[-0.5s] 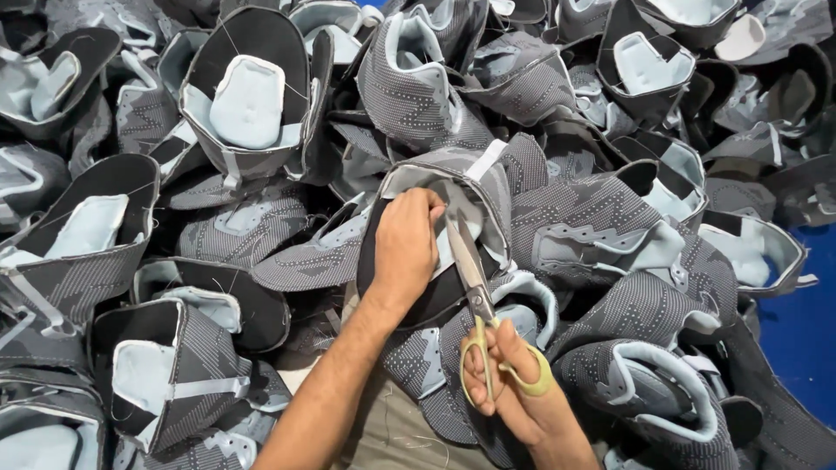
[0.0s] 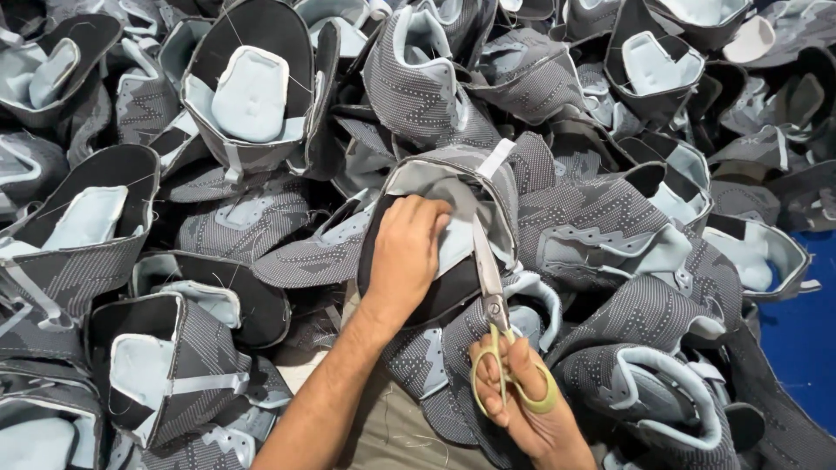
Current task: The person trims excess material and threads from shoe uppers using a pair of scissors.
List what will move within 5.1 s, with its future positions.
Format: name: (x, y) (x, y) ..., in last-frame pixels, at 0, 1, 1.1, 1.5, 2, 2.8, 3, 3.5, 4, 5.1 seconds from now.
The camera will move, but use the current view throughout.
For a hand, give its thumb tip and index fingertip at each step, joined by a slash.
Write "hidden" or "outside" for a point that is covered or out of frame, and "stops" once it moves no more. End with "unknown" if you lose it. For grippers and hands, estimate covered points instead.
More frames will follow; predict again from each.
scissors with yellow-green handles: (496, 311) (492, 337) (491, 330) (487, 331) (489, 328) (483, 330) (485, 329) (482, 335) (485, 337) (466, 362)
left hand: (445, 220)/(442, 210) (459, 233)/(454, 197) (466, 229)/(459, 208) (357, 230)/(341, 199) (350, 226)/(335, 214) (460, 233)/(444, 197) (375, 196)/(376, 193) (355, 192)/(354, 190) (429, 236)/(404, 216) (424, 271)/(416, 282)
right hand: (523, 337)/(493, 372) (514, 373)/(486, 400) (509, 369)/(481, 395) (507, 367)/(477, 389) (509, 366)/(477, 385) (499, 365)/(471, 385) (501, 367)/(473, 385) (495, 369)/(473, 390) (492, 369)/(473, 391) (512, 403)/(468, 429)

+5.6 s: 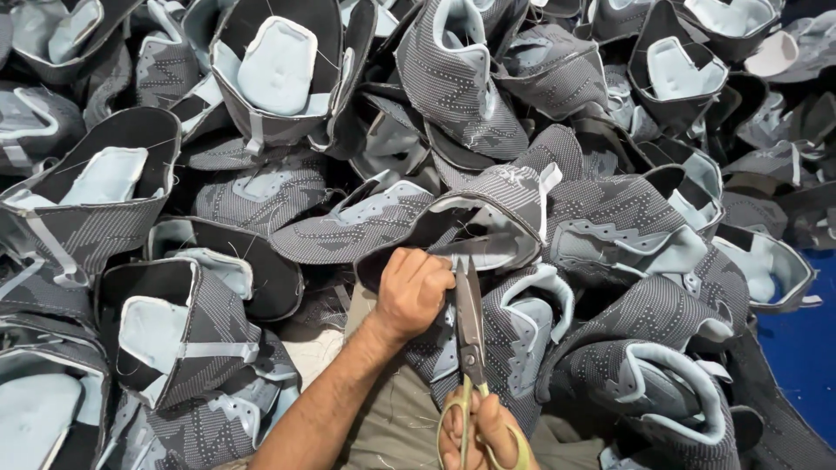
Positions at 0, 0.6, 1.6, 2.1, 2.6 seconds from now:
scissors with yellow-green handles: (472, 359) (490, 360) (485, 331) (484, 326) (471, 311)
gray knit shoe upper with pale blue lining: (457, 235) (450, 236) (453, 238) (450, 243) (427, 242)
left hand: (449, 272)/(446, 277) (443, 267)/(446, 255) (364, 237)/(365, 228) (336, 236)/(343, 227) (326, 225)/(329, 223)
right hand: (501, 404)/(462, 426) (507, 415)/(475, 430) (475, 372)/(472, 393) (469, 364)/(465, 382) (466, 345)/(461, 370)

